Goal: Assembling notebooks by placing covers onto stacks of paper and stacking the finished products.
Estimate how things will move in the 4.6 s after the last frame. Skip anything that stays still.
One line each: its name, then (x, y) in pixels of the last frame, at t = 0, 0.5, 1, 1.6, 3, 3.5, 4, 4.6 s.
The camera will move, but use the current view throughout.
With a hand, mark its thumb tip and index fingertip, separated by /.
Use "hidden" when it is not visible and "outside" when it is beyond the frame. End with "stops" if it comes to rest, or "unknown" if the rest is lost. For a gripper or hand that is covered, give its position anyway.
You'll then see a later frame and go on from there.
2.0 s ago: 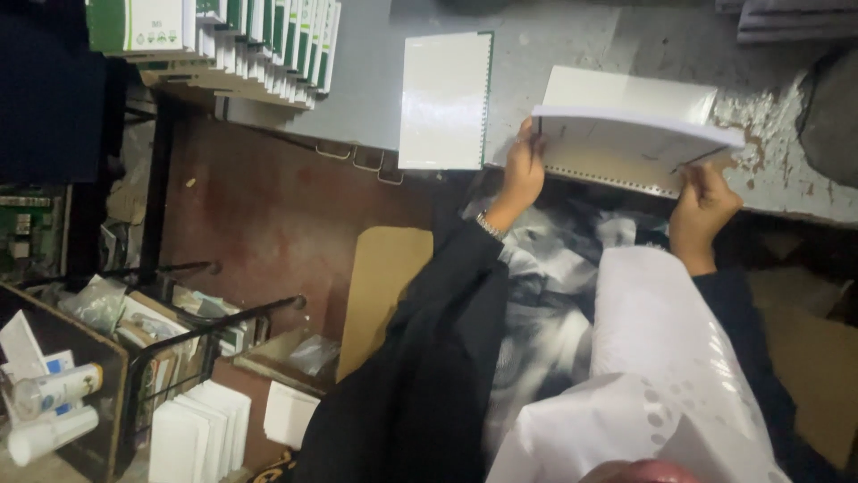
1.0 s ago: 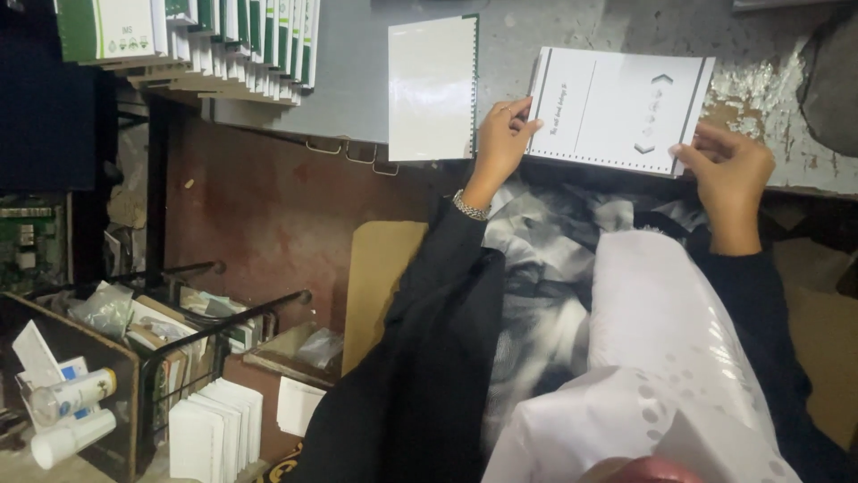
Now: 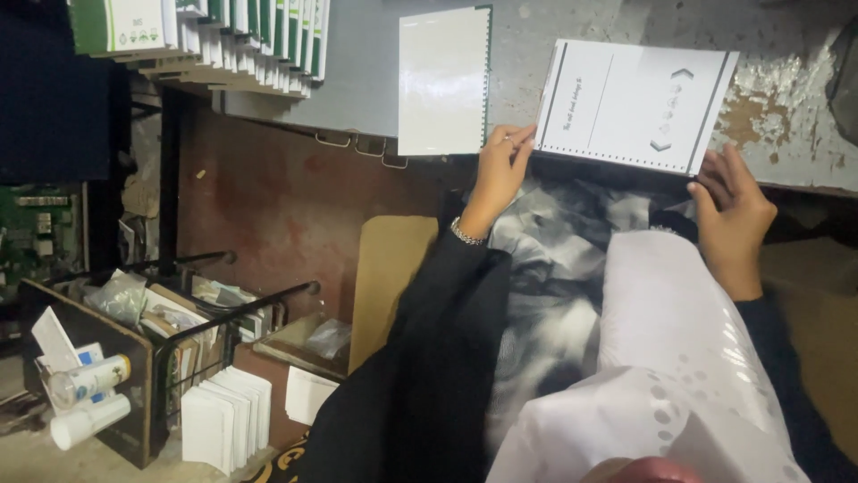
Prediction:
green and white notebook cover: (444, 82) (444, 82) (444, 82) (444, 82) (548, 84) (585, 188) (558, 155) (640, 92)
left hand: (530, 141)/(535, 122) (545, 155)/(537, 130) (543, 155)/(536, 131) (542, 155)/(537, 131) (529, 199)/(515, 167) (461, 162)/(496, 136) (488, 158)/(472, 130) (546, 97)/(530, 70)
right hand: (695, 186)/(726, 147) (687, 180)/(729, 146) (691, 180)/(721, 145) (690, 180)/(723, 147) (574, 215)/(577, 180) (669, 203)/(664, 201) (640, 183)/(646, 158) (683, 126)/(722, 87)

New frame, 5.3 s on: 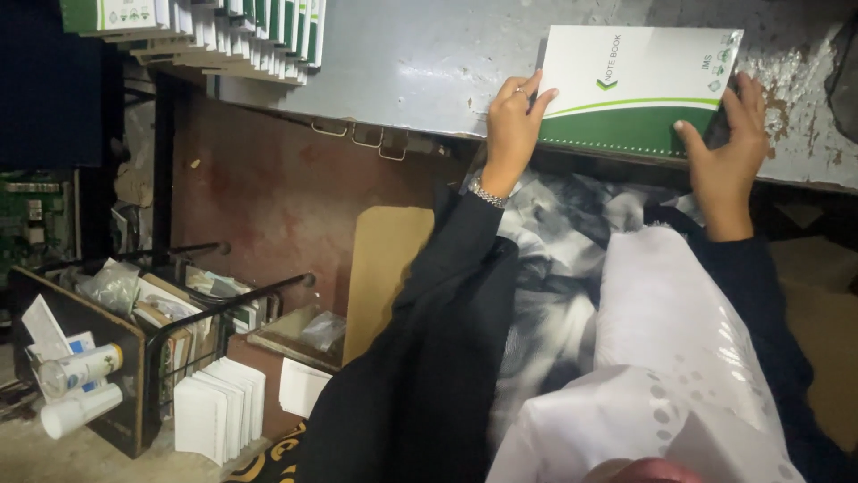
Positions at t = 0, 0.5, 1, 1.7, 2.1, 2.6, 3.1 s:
green and white notebook cover: (635, 91) (636, 91) (632, 90) (628, 102) (621, 136) (621, 137) (610, 158)
left hand: (554, 92)/(538, 72) (554, 91)/(538, 70) (553, 93)/(539, 72) (527, 129)/(521, 112) (516, 157)/(513, 147) (551, 157)/(555, 153) (536, 169)/(535, 152)
right hand: (682, 119)/(717, 83) (682, 118)/(722, 81) (682, 119)/(726, 81) (706, 148)/(791, 121) (692, 179)/(761, 145) (695, 177)/(714, 180) (675, 196)/(707, 182)

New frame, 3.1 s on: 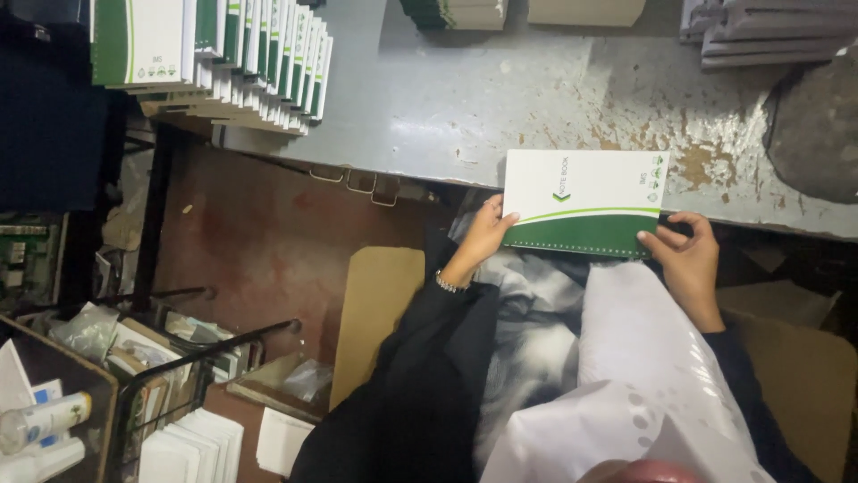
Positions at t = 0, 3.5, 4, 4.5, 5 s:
green and white notebook cover: hidden hidden (283, 31) (346, 142) (364, 139)
left hand: (519, 213)/(518, 197) (194, 198)/(211, 181) (307, 160)/(307, 139) (350, 152)/(345, 148) (360, 150)/(348, 145)
right hand: (643, 235)/(670, 223) outside (374, 84)/(367, 76) outside outside

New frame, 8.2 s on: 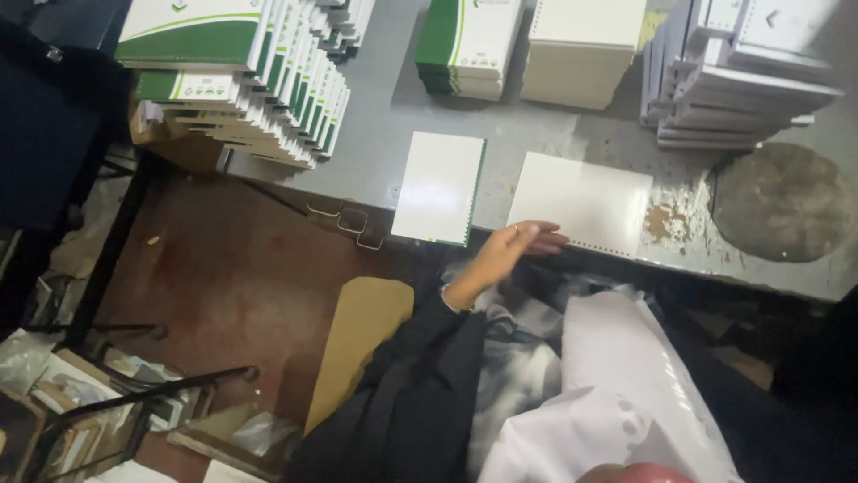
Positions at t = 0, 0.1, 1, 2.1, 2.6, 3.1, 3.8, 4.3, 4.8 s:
punched paper stack with printed title page: hidden (745, 161) (535, 267) (588, 209) (584, 219) stops
left hand: (534, 226)/(560, 224) (530, 228)/(577, 239) (489, 275)/(500, 265) (520, 210)/(510, 226) (527, 205)/(530, 182) (520, 201)/(533, 183) (519, 207)/(520, 185) (521, 206)/(520, 187) (516, 202)/(525, 195)

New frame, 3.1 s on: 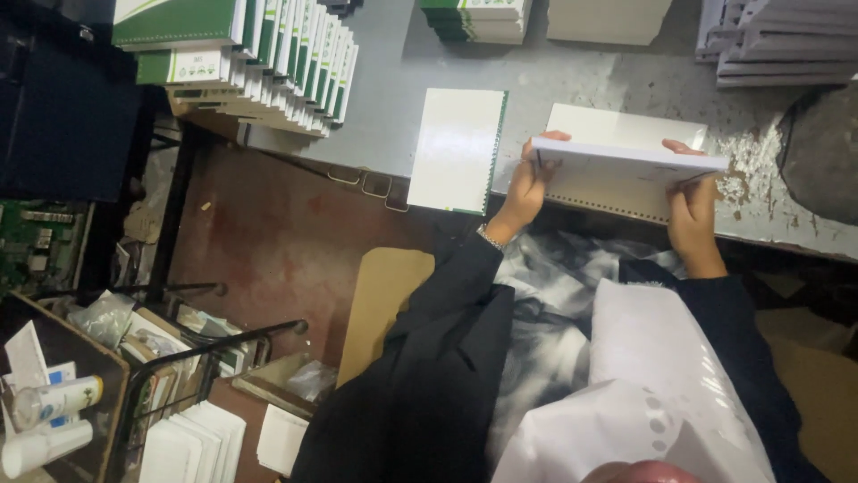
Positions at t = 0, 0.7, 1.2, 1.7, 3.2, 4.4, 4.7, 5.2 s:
punched paper stack with printed title page: (623, 174) (626, 173) (627, 174) (626, 176) (625, 154) stops
left hand: (547, 160)/(562, 139) (547, 166)/(549, 140) (550, 165)/(550, 142) (544, 160)/(555, 152) (549, 166)/(547, 150) stops
right hand: (674, 177)/(676, 152) (689, 183)/(687, 156) (691, 185)/(687, 180) (693, 184)/(689, 180) (687, 190)/(688, 183) (694, 190)/(695, 176) (698, 192)/(697, 216) (695, 193)/(681, 196)

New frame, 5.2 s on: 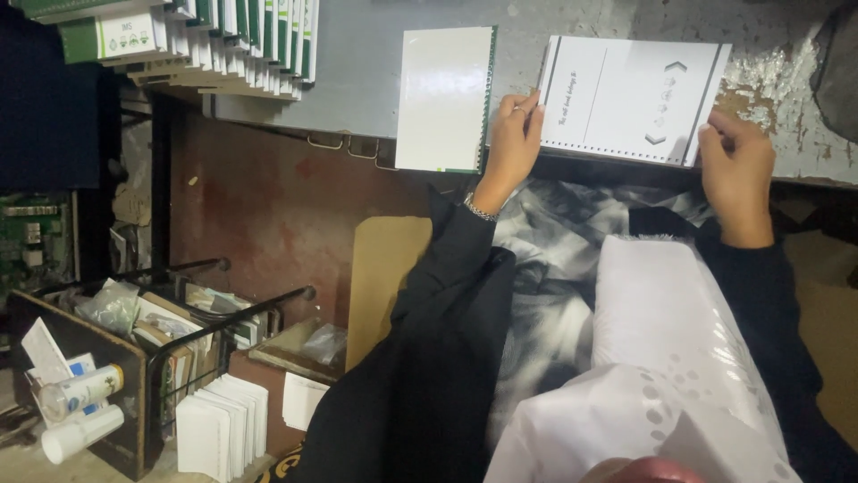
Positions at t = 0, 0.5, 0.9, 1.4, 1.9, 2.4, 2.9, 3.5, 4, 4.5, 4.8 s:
green and white notebook cover: (445, 98) (445, 98) (445, 98) (445, 98) (445, 98) (440, 100) (471, 74) (600, 133) (636, 90) (627, 97) (629, 100)
left hand: (540, 108)/(537, 90) (537, 111)/(536, 92) (538, 112)/(537, 94) (533, 110)/(537, 94) (536, 108)/(537, 92) (450, 177)/(452, 118) (439, 158)/(442, 146) (499, 159)/(488, 140) (538, 120)/(531, 98) (535, 126)/(529, 105) (536, 126)/(531, 105)
right hand: (709, 130)/(692, 134) (711, 126)/(711, 110) (710, 127)/(709, 110) (712, 127)/(710, 108) (713, 124)/(712, 106) (757, 119)/(747, 103) (544, 213)/(544, 170) (690, 148)/(710, 120) (694, 117)/(749, 79) (682, 122)/(731, 86) (685, 123)/(735, 87)

